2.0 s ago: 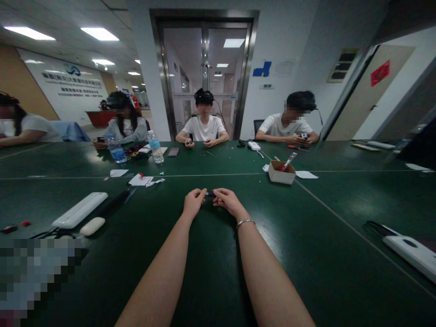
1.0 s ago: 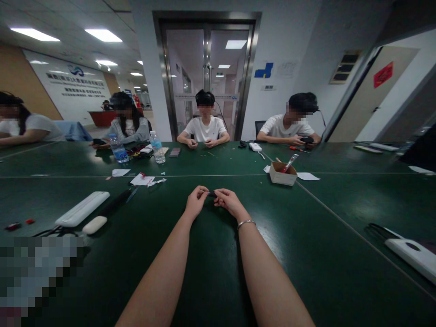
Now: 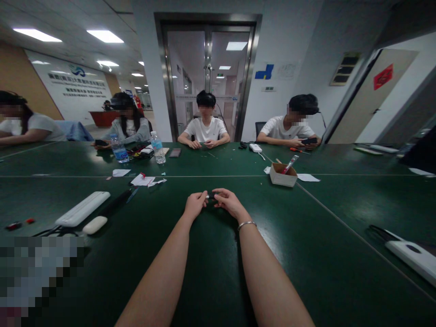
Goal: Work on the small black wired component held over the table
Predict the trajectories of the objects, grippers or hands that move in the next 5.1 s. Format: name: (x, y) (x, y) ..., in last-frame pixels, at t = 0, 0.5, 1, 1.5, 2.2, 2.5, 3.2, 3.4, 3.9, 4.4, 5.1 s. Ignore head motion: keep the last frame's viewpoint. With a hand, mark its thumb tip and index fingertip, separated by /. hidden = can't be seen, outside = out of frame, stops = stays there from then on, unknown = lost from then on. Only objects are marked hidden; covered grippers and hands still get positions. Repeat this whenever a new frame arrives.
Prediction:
small black component: (212, 196) (212, 196) (211, 196) (212, 196) (212, 197) (213, 196) (222, 189) (215, 195) (212, 195) stops
small metal-tipped connector: (207, 196) (207, 196) (206, 196) (207, 196) (207, 197) (207, 196) (200, 190) (208, 195) stops
left hand: (207, 191)/(207, 202) (207, 190)/(207, 203) (206, 190)/(207, 202) (206, 189)/(206, 203) (206, 189)/(206, 203) (206, 190)/(206, 204) (198, 186)/(202, 196) (208, 192)/(209, 196) (208, 193)/(209, 197) (203, 188)/(205, 201) (206, 190)/(205, 202)
right hand: (214, 196)/(213, 192) (214, 198)/(213, 191) (214, 198)/(213, 191) (214, 199)/(214, 191) (213, 198)/(213, 187) (213, 192)/(212, 193) (224, 186)/(223, 186) (217, 190)/(217, 189) (214, 196)/(215, 190) (210, 198)/(211, 191) (212, 194)/(213, 195)

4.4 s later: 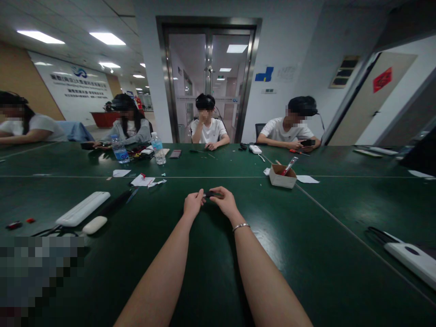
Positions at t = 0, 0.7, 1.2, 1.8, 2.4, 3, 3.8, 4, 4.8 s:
left hand: (203, 188)/(204, 201) (206, 190)/(204, 203) (206, 191)/(206, 201) (208, 195)/(209, 194) (207, 193)/(206, 203) (202, 190)/(204, 201) (206, 199)/(208, 193) (206, 194)/(207, 193) (204, 193)/(206, 193)
right hand: (210, 199)/(211, 191) (211, 195)/(212, 196) (212, 194)/(213, 195) (214, 191)/(215, 194) (211, 199)/(212, 195) (207, 203)/(212, 196) (212, 193)/(214, 194) stops

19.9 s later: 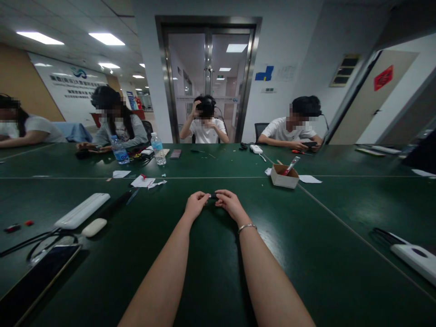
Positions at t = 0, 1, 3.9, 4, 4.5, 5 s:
left hand: (209, 195)/(208, 199) (209, 196)/(209, 195) (227, 190)/(239, 196) (209, 181)/(217, 176) (207, 194)/(209, 195) (209, 196)/(208, 196)

